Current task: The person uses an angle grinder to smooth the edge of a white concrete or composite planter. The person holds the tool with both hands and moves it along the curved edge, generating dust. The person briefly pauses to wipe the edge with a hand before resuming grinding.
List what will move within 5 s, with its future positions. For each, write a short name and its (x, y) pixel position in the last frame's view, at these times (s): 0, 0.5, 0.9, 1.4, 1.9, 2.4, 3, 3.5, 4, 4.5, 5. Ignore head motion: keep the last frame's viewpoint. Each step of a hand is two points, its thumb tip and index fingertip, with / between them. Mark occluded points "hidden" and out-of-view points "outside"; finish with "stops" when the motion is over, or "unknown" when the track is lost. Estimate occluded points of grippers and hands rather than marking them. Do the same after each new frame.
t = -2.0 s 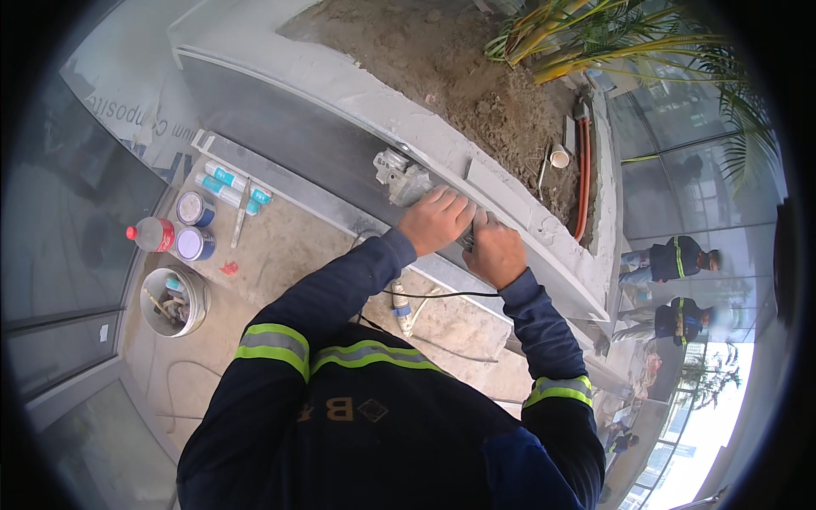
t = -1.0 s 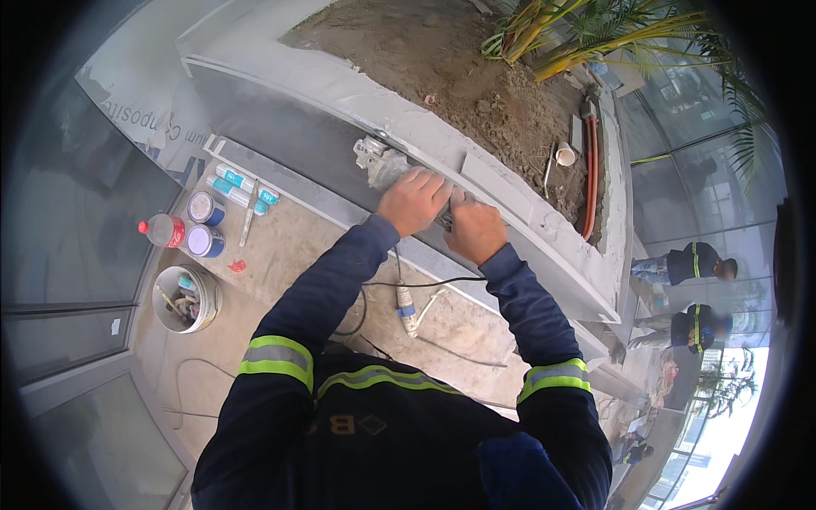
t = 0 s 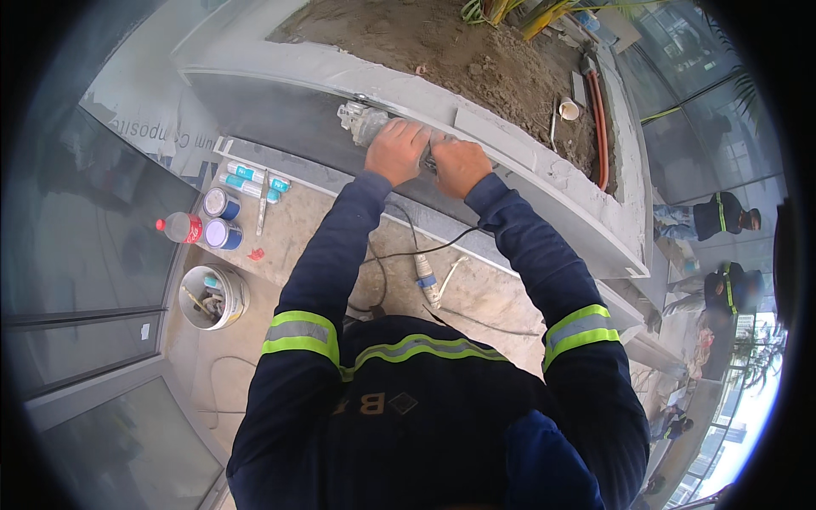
dusty grey corded angle grinder: (376, 129) (398, 142) (374, 128) (404, 142) (386, 132) (394, 136) (413, 143) (389, 132) (404, 139) (413, 143) (402, 140)
left hand: (417, 147)/(426, 133) (439, 165)/(453, 148) (417, 147)/(427, 131) (444, 165)/(454, 149) (429, 152)/(436, 138) (434, 159)/(444, 142) (457, 169)/(466, 154) (430, 155)/(438, 138) (449, 163)/(455, 149) (457, 169)/(465, 154) (445, 163)/(452, 148)
right hand: (444, 168)/(443, 149) (467, 182)/(467, 165) (441, 164)/(440, 146) (471, 188)/(471, 165) (455, 173)/(454, 153) (460, 180)/(461, 158) (481, 192)/(481, 170) (457, 173)/(458, 155) (471, 188)/(473, 164) (481, 193)/(483, 171) (472, 181)/(471, 167)

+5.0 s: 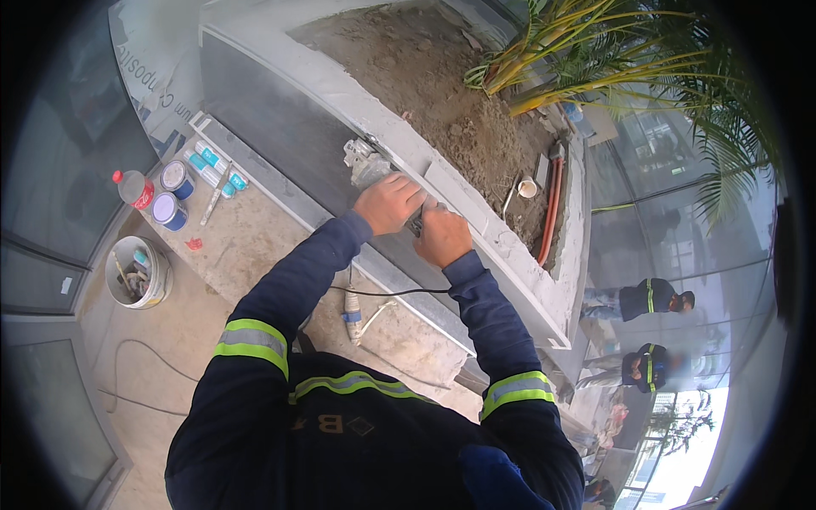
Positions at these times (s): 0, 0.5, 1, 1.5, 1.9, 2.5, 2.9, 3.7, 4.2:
dusty grey corded angle grinder: (375, 175) (388, 183) (370, 168) (378, 178) (369, 168) (370, 172) (384, 186) (389, 191) (373, 174)
left hand: (408, 207)/(418, 195) (418, 219)/(432, 208) (397, 203)/(414, 190) (403, 218)/(424, 202) (392, 206)/(413, 189) (397, 209)/(415, 194) (414, 221)/(430, 209) (420, 225)/(436, 215) (399, 211)/(419, 193)
right hand: (428, 230)/(430, 217) (434, 250)/(444, 226) (419, 227)/(423, 212) (429, 239)/(434, 224) (417, 227)/(419, 213) (420, 229)/(419, 219) (434, 246)/(435, 233) (440, 252)/(442, 238) (424, 230)/(425, 216)

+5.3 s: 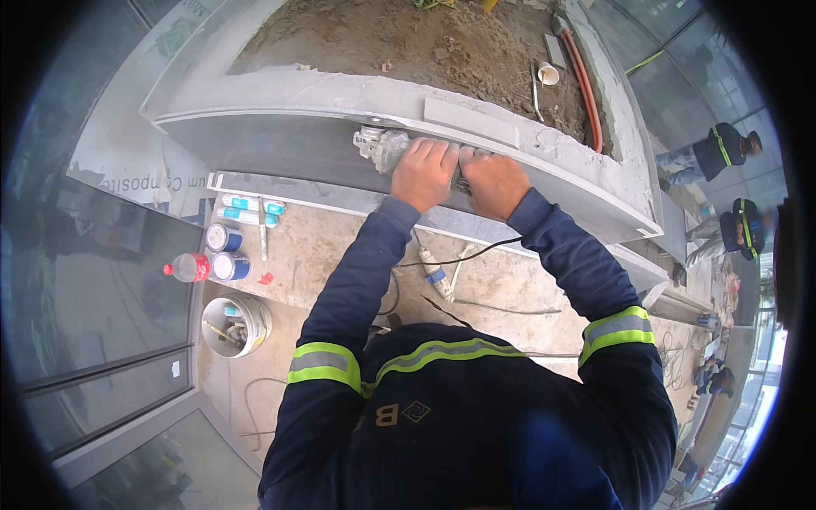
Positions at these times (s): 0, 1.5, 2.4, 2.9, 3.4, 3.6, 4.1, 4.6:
dusty grey corded angle grinder: (395, 153) (398, 149) (377, 144) (370, 141) (382, 146) (397, 149) (382, 145) (383, 142)
left hand: (443, 169)/(453, 150) (447, 164)/(453, 148) (425, 159)/(433, 139) (415, 161)/(422, 135) (431, 160)/(438, 144) (447, 164)/(454, 149) (432, 159)/(439, 139) (430, 155)/(437, 139)
right hand: (478, 184)/(473, 166) (478, 184)/(472, 163) (456, 175)/(451, 155) (447, 173)/(441, 155) (462, 179)/(457, 158) (480, 185)/(474, 163) (463, 175)/(459, 153) (462, 170)/(457, 150)

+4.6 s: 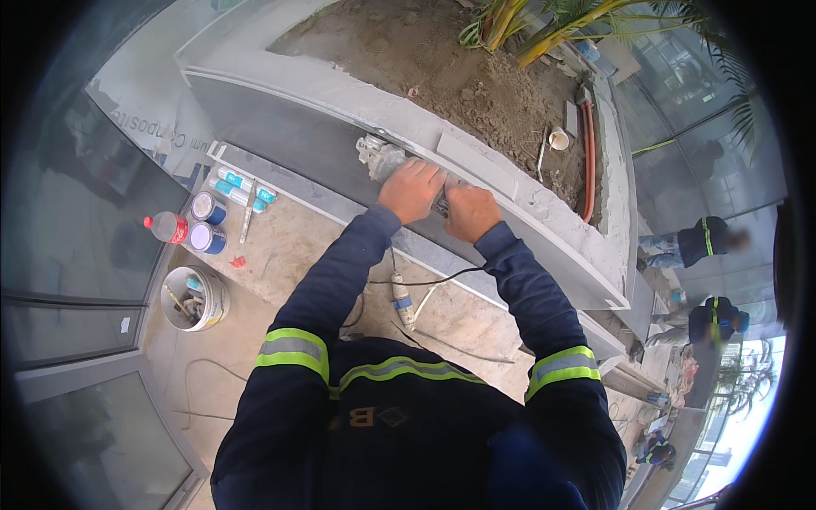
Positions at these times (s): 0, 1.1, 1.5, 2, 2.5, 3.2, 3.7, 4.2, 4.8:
dusty grey corded angle grinder: (391, 166) (424, 181) (401, 167) (416, 181) (416, 180) (433, 173) (416, 165) (415, 178) (423, 183)
left hand: (431, 191)/(442, 177) (465, 207)/(470, 197) (440, 191)/(447, 182) (458, 206)/(465, 197) (456, 206)/(462, 196) (480, 200)/(478, 195) (462, 192)/(462, 188) (454, 204)/(463, 192) (463, 211)/(470, 200)
right hand: (456, 212)/(457, 193) (480, 237)/(486, 210) (461, 214)/(462, 193) (477, 234)/(481, 211) (475, 232)/(479, 210) (492, 223)/(490, 195) (478, 215)/(477, 189) (473, 231)/(479, 205) (483, 239)/(487, 209)

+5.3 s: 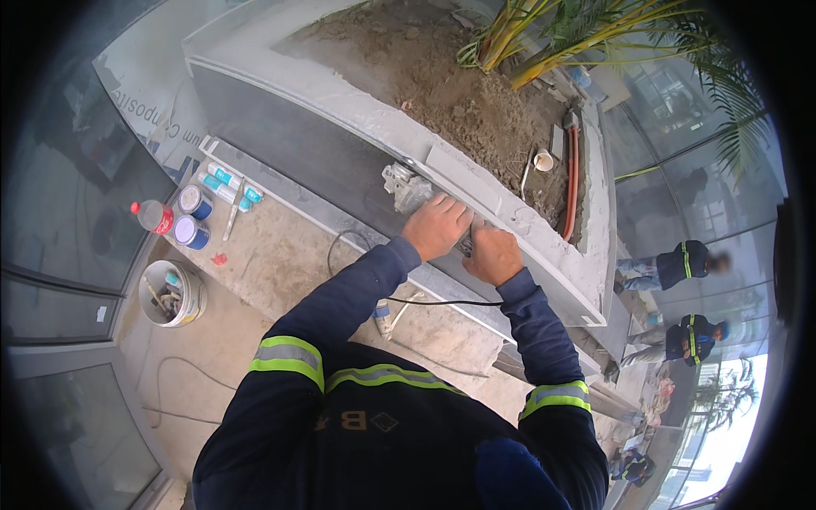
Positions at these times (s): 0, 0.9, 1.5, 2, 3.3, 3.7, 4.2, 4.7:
dusty grey corded angle grinder: (418, 198) (419, 198) (424, 202) (410, 192) (404, 186) (430, 205) (404, 188) (422, 201)
right hand: (470, 255)/(477, 228) (474, 255)/(480, 230) (479, 260)/(485, 234) (466, 248)/(472, 224) (461, 244)/(466, 221) (483, 265)/(489, 240) (461, 243)/(464, 220) (479, 256)/(483, 235)

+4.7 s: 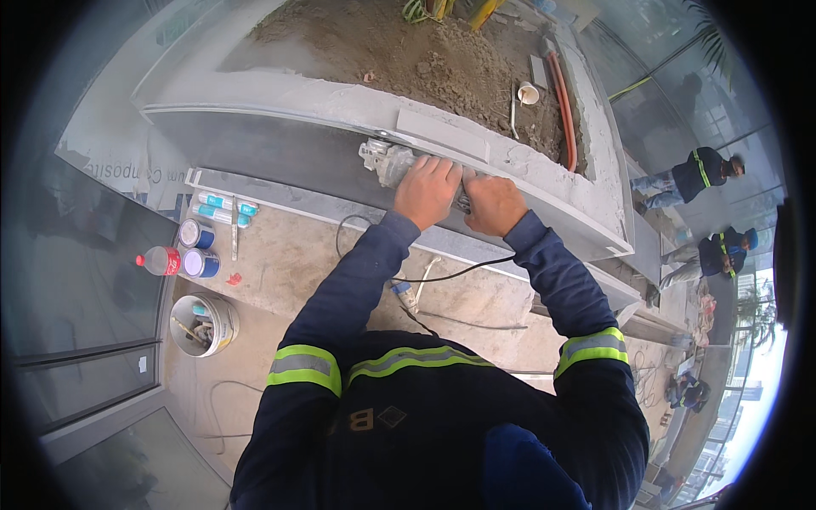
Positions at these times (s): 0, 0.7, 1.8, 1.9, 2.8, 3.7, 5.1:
dusty grey corded angle grinder: (400, 167) (400, 170) (382, 163) (388, 165) (407, 173) (411, 173) (420, 177)
left hand: (445, 188)/(454, 173) (442, 193)/(453, 175) (426, 184)/(435, 170) (432, 188)/(441, 172) (448, 198)/(459, 179) (454, 193)/(463, 180) (460, 200)/(470, 183)
right hand: (475, 208)/(473, 185) (470, 212)/(469, 189) (451, 198)/(448, 183) (459, 203)/(456, 186) (479, 216)/(474, 196) (482, 213)/(480, 199) (487, 221)/(483, 199)

